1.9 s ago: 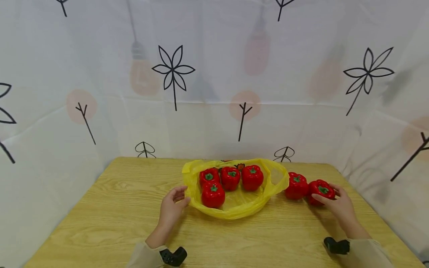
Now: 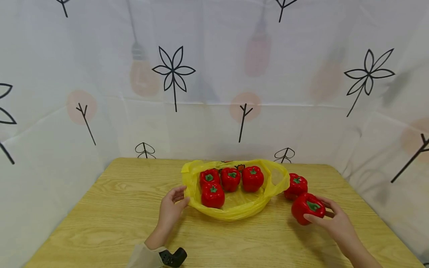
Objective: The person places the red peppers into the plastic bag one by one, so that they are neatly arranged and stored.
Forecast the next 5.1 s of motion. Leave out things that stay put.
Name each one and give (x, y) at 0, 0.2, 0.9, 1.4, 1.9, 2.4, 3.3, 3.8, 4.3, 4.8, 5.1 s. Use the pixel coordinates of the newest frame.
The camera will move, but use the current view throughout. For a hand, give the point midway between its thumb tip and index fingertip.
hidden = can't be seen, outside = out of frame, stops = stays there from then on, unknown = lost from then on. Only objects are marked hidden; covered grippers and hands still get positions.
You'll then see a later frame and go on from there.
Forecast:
red bell pepper: (308, 209) (305, 207) (294, 202) (283, 200) (270, 195) (256, 191) (239, 191) (235, 194) stops
right hand: (319, 205) (315, 203) (303, 199) (292, 196) (278, 191) (265, 187) (245, 187) (242, 193) (244, 189) (254, 185) (261, 185)

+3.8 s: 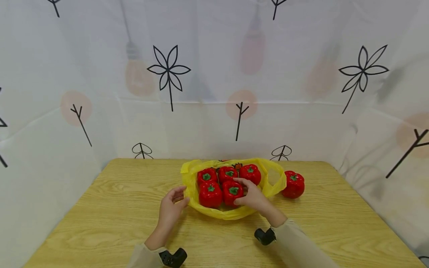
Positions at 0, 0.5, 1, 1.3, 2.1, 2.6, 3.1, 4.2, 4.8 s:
right hand: (239, 191) (242, 188) (252, 184) (258, 183) (273, 182) (282, 180) (290, 180) (309, 183) (309, 181)

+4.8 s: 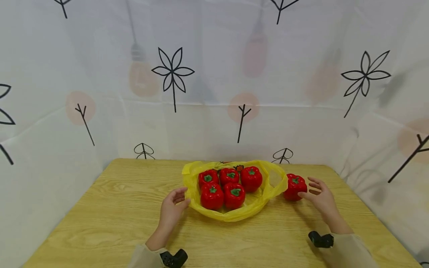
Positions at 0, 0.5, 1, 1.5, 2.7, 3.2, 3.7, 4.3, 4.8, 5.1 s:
red bell pepper: (294, 187) (294, 187) (294, 188) (296, 193) (304, 189) (299, 184) (286, 182) (274, 179) (264, 177) (260, 178)
right hand: (310, 184) (307, 184) (307, 187) (310, 193) (317, 188) (313, 182) (301, 181) (288, 178) (278, 175) (273, 177)

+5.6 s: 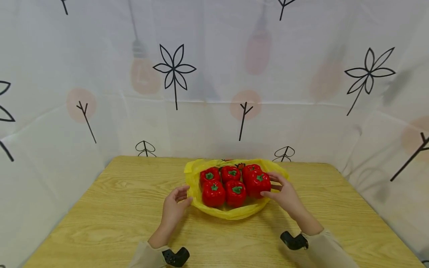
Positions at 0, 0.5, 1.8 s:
right hand: (270, 183) (270, 188) (279, 177)

